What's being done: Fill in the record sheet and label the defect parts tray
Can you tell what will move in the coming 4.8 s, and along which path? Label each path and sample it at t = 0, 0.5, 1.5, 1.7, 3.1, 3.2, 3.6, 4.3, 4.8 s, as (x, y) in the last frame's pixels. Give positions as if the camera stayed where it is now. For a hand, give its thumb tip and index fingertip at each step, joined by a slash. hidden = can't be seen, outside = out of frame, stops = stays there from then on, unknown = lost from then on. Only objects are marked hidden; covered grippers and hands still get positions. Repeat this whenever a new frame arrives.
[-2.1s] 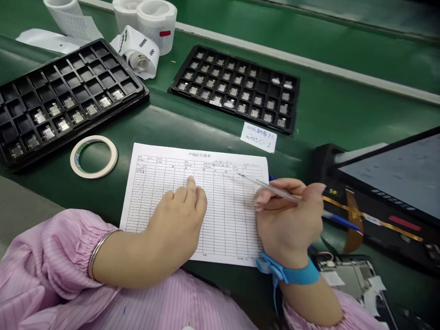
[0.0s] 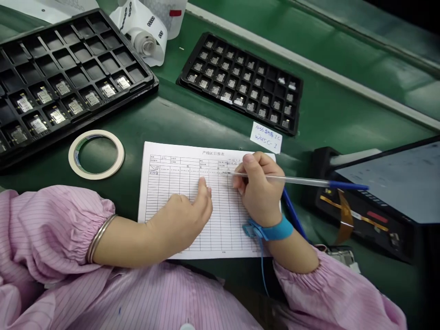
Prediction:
clear ballpoint pen with blue cap: (296, 181) (274, 181) (272, 186) (272, 187) (270, 187) (272, 187) (290, 185) (283, 328) (237, 262)
white printed record sheet pad: (210, 200) (210, 200) (210, 200) (210, 200) (210, 200) (210, 200) (210, 200) (208, 205) (205, 192)
left hand: (192, 216)/(209, 193) (191, 210)/(204, 191) (194, 211)/(206, 194) (194, 211)/(205, 194) (194, 211)/(205, 195) (193, 211)/(205, 195) (194, 215)/(204, 201) (163, 254)/(164, 221) (154, 231)/(152, 202)
right hand: (246, 153)/(245, 175) (217, 157)/(226, 182) (218, 162)/(226, 185) (217, 162)/(225, 186) (215, 164)/(225, 186) (216, 164)/(224, 186) (241, 155)/(241, 178) (252, 266)/(252, 245) (220, 246)/(231, 223)

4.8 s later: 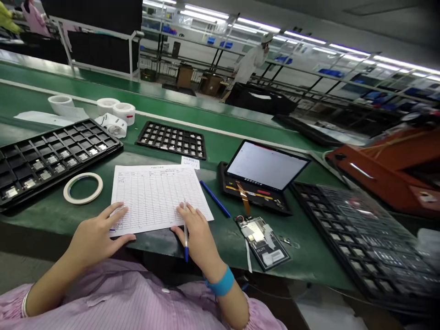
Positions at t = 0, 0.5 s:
clear ballpoint pen with blue cap: (186, 234) (190, 269)
left hand: (128, 229)/(126, 209) (122, 219)/(125, 216)
right hand: (174, 227)/(177, 209) (201, 289)/(190, 280)

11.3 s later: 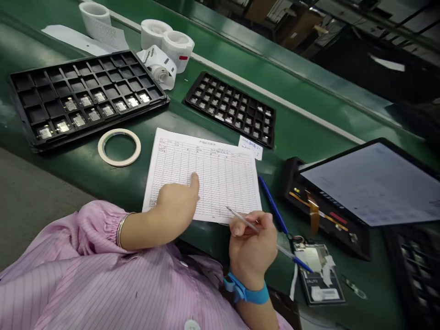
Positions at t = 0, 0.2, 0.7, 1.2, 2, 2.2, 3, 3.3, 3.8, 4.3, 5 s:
clear ballpoint pen with blue cap: (269, 240) (270, 241) (264, 241) (252, 221) (255, 219) (261, 216) (252, 220) (253, 220) (253, 220) (253, 222) (257, 222)
white printed record sheet pad: (204, 177) (206, 177) (206, 177) (202, 171) stops
left hand: (194, 198)/(194, 173) (189, 219)/(193, 192) (182, 249)/(193, 218) (172, 231)/(192, 213) (175, 226)/(194, 208) stops
right hand: (269, 212)/(250, 221) (268, 212)/(251, 222) (261, 213)/(244, 224) (252, 194)/(225, 199) (210, 192)/(218, 205) (210, 187)/(222, 200) (209, 193)/(216, 213) (209, 193)/(216, 213) (209, 193)/(215, 213) (210, 193)/(217, 214) (213, 193)/(220, 214)

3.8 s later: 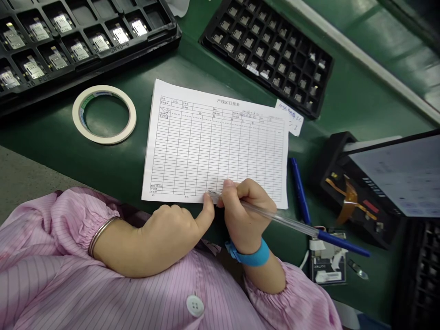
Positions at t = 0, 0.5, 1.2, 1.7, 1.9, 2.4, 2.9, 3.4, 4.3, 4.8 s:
clear ballpoint pen with blue cap: (289, 223) (289, 225) (295, 226) (298, 221) (296, 240) (264, 225) (269, 228) (266, 227) (265, 224) (296, 260)
white printed record sheet pad: (218, 144) (218, 144) (218, 144) (218, 144) (218, 144) (218, 144) (218, 144) (218, 144) (221, 146) (230, 141)
left hand: (181, 217)/(205, 198) (181, 217)/(205, 199) (178, 216)/(205, 199) (191, 231)/(204, 203) (184, 215)/(181, 194) (169, 191)/(161, 159) (160, 183)/(161, 168) (167, 182)/(158, 159) (158, 189)/(150, 157) (170, 189)/(163, 165)
right hand: (226, 181)/(232, 206) (228, 181)/(234, 207) (232, 181)/(239, 208) (306, 192)/(299, 178) (292, 210)/(287, 187) (249, 210)/(259, 194) (254, 214)/(265, 199) (252, 213)/(259, 199) (252, 211)/(259, 194) (315, 236)/(245, 186)

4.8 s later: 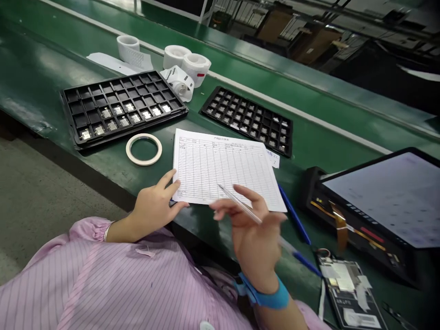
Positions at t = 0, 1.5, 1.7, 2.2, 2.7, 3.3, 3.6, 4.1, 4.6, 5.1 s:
clear ballpoint pen with blue cap: (269, 230) (237, 212) (237, 212) (237, 212) (237, 211) (238, 212) (240, 211) (241, 211) (242, 211) (246, 211)
white printed record sheet pad: (225, 168) (216, 161) stops
left hand: (184, 200)/(180, 182) (183, 215)/(179, 212) stops
right hand: (272, 209)/(235, 190) (196, 194)/(203, 207) (195, 193)/(203, 207) (197, 192)/(205, 208) (197, 192)/(206, 209) (196, 193)/(206, 211) (199, 191)/(208, 209) (200, 192)/(207, 207) (201, 191)/(207, 208) (204, 191)/(210, 208)

